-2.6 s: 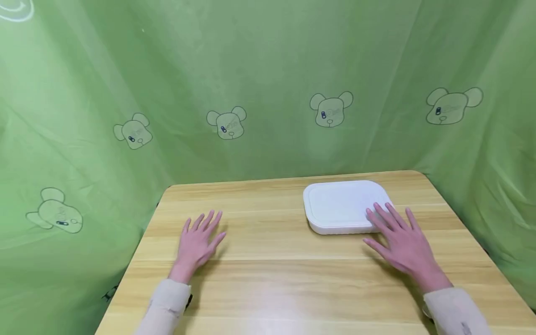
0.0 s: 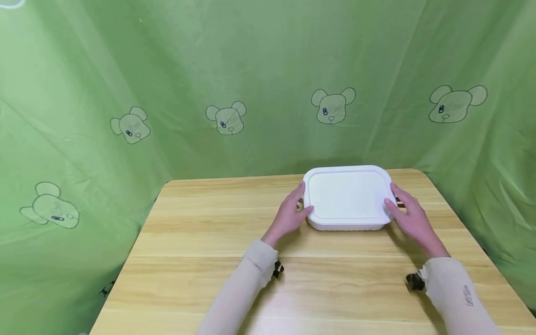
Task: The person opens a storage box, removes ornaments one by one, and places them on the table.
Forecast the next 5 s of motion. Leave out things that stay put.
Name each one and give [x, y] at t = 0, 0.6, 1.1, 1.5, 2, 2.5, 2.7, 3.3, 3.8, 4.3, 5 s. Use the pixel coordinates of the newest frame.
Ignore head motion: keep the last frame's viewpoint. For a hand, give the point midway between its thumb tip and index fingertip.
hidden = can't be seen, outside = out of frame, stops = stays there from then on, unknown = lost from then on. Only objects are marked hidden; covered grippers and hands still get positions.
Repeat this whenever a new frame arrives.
white storage box lid: [349, 195] [349, 204] [356, 226] [360, 241] [366, 258] [366, 266] [364, 267] stops
left hand: [320, 193] [319, 198] [321, 215] [324, 229] [327, 246] [326, 251] [325, 251] [324, 252] [324, 253] [324, 254] [319, 240]
right hand: [400, 189] [401, 199] [409, 217] [414, 227] [418, 241] [416, 251] [413, 251] [410, 249] [411, 250] [411, 252] [411, 244]

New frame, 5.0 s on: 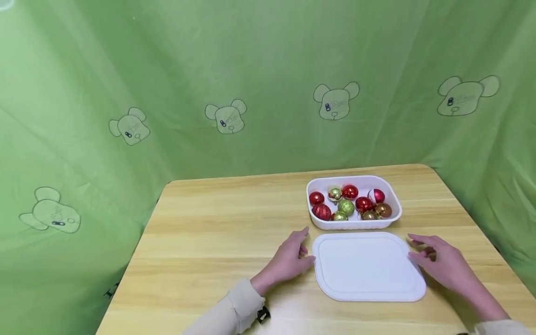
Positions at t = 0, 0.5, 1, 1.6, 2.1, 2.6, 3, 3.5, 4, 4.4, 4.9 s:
red striped ornament: [322, 212] [322, 212] [322, 212] [322, 212] [323, 212] [323, 212] [325, 212] [326, 210] [322, 208] [318, 203] [314, 201]
left hand: [324, 241] [321, 210] [328, 205] [333, 204] [336, 204] [338, 207] [339, 206] [339, 203] [336, 202] [332, 197] [327, 195]
right hand: [419, 243] [423, 205] [412, 193] [405, 192] stops

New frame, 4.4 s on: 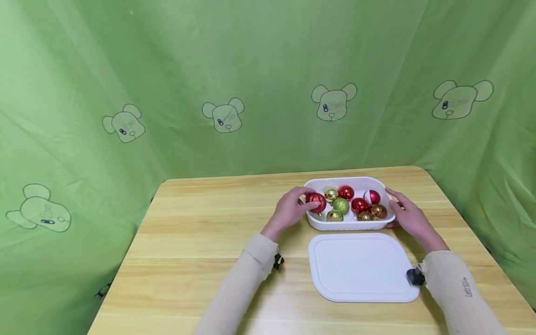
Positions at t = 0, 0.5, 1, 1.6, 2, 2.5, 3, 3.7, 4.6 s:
red striped ornament: [316, 203] [312, 201] [298, 197] [291, 199] stops
left hand: [329, 197] [324, 196] [311, 192] [303, 193] [303, 196] [302, 196] [300, 195] [328, 193] [332, 199]

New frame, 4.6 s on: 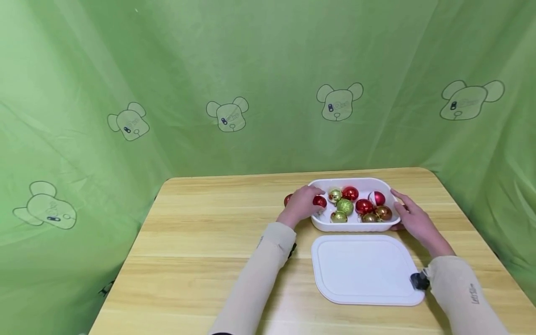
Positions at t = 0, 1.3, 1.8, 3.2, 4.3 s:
shiny red ornament: [319, 202] [324, 199] [327, 193] [300, 190] [273, 195]
left hand: [336, 199] [339, 197] [342, 192] [315, 189] [287, 193]

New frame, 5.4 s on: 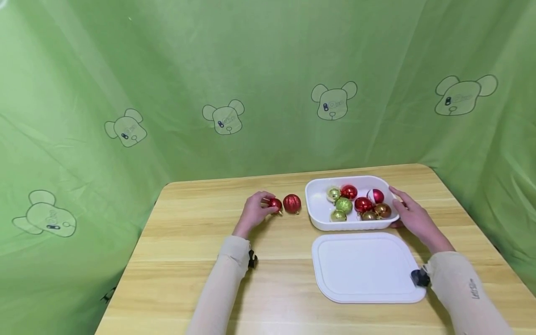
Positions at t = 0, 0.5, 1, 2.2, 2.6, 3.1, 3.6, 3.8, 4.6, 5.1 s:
left hand: [289, 202] [290, 202] [291, 200] [350, 206] [356, 209] stops

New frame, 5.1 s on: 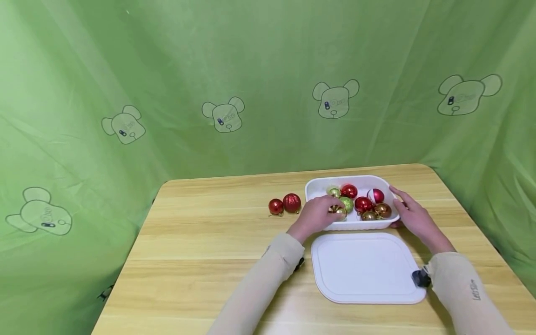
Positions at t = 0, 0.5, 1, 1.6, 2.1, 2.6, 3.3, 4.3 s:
gold and green glitter ornament: [338, 211] [343, 208] [345, 206] [334, 206] [319, 202] [306, 200] [285, 195] [260, 200]
left hand: [357, 210] [360, 206] [361, 204] [349, 203] [333, 201] [319, 199] [298, 195] [274, 198]

